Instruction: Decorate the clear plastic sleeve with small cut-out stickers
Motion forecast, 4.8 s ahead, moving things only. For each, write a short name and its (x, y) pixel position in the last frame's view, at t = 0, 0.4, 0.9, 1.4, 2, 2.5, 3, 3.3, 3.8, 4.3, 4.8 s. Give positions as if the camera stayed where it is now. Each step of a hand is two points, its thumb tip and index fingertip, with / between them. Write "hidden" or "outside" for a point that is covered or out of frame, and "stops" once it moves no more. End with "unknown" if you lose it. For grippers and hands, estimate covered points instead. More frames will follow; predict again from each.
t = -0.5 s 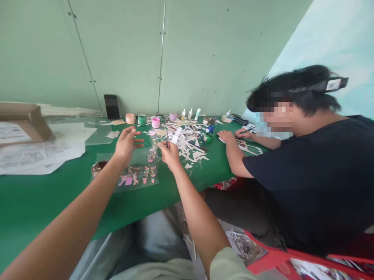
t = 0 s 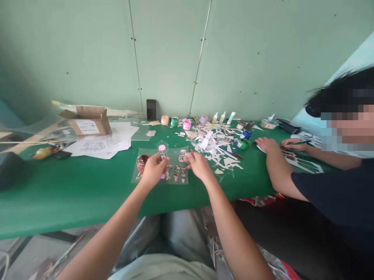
small clear plastic strip with pink cartoon figure: (162, 152) (162, 145) (174, 151) (174, 151) (173, 153) (173, 152) (173, 154) (175, 157) (177, 159) (176, 151) (177, 156)
left hand: (171, 156)/(165, 160) (168, 146)/(168, 150) (174, 150)/(177, 156) (175, 151)/(177, 155) (175, 150)/(177, 153) (176, 152)/(178, 157) (177, 152)/(178, 159) (179, 155)/(178, 162) (181, 157)/(179, 162) (175, 151)/(171, 147) (178, 152)/(179, 157)
right hand: (184, 151)/(183, 158) (183, 147)/(179, 149) (177, 155)/(176, 157) (178, 154)/(176, 154) (179, 153)/(177, 156) (177, 155)/(178, 160) (179, 152)/(179, 155) (181, 150)/(180, 154) (181, 149)/(182, 158) (182, 148)/(186, 157) (184, 150)/(188, 160)

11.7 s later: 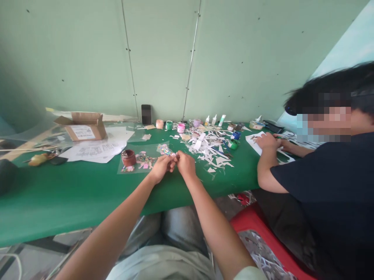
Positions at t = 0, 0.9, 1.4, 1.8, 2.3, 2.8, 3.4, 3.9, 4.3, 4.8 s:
small clear plastic strip with pink cartoon figure: (169, 153) (169, 152) (170, 152) (165, 151) (169, 153) (169, 152) (170, 154) (171, 153) (174, 153) (176, 158)
left hand: (175, 155)/(178, 158) (176, 156)/(178, 158) (175, 155)/(178, 157) (172, 153)/(174, 155) (175, 156)/(177, 159) (174, 155)/(176, 159) (176, 156)/(178, 162) (177, 156)/(179, 163) (179, 158)/(180, 164) (182, 163)/(183, 167)

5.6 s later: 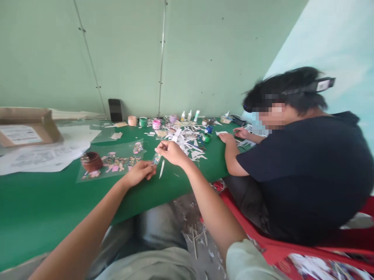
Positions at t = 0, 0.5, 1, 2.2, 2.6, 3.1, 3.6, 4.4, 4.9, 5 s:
small clear plastic strip with pink cartoon figure: (157, 159) (168, 162) (180, 191) (162, 191) (206, 184) (181, 188) (180, 189) (180, 193) (179, 214) (178, 215)
left hand: (160, 166)/(153, 175) (164, 158)/(159, 162) (184, 190)/(176, 192) unknown
right hand: (156, 150)/(161, 154) (173, 164)/(177, 173) (179, 179)/(182, 191) (162, 197)/(159, 196) (204, 175)/(208, 186) (189, 183)/(186, 184) (186, 187)/(180, 193) (184, 187)/(179, 193) (178, 189)/(174, 198) (176, 190)/(171, 195)

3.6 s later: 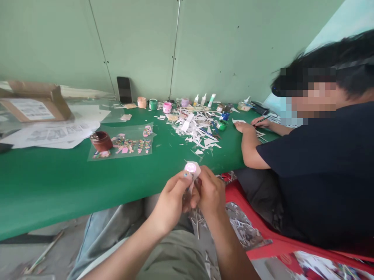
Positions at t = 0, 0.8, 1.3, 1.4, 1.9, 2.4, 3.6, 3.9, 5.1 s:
small clear plastic strip with pink cartoon figure: (191, 176) (190, 180) (189, 201) (187, 202) (180, 190) (177, 180) (167, 179) (155, 181) (155, 185)
left hand: (197, 173)/(192, 190) (196, 179)/(193, 197) (193, 177)/(185, 198) (189, 175)/(182, 194) (181, 169)/(176, 185) (187, 176)/(181, 186) (177, 174)/(173, 186) (177, 176)/(172, 198) (178, 185)/(166, 212)
right hand: (197, 174)/(189, 179) (194, 174)/(188, 179) (188, 175)/(183, 184) (186, 176)/(180, 181) (193, 171)/(187, 176) (193, 171)/(189, 174) (186, 173)/(186, 185) (184, 179)/(180, 186) (181, 192)/(185, 216)

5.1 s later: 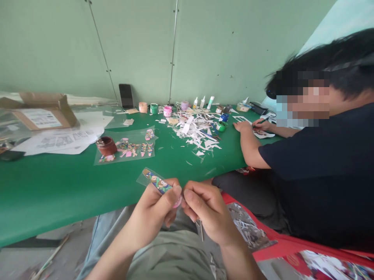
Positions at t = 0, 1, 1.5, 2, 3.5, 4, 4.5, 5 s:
small clear plastic strip with pink cartoon figure: (160, 184) (161, 183) (156, 182) (163, 186) (178, 180) (184, 175) (196, 169) (192, 178)
left hand: (181, 184)/(171, 209) (185, 186)/(172, 206) (180, 178)/(171, 199) (184, 181)/(177, 205) (199, 176)/(194, 197) (212, 168)/(197, 185) (217, 160)/(208, 177) (215, 171)/(210, 191)
right hand: (184, 189)/(188, 212) (186, 191)/(189, 213) (186, 194)/(184, 218) (191, 185)/(193, 208) (203, 184)/(202, 205) (206, 178)/(210, 198) (225, 166)/(219, 181) (219, 174)/(217, 198)

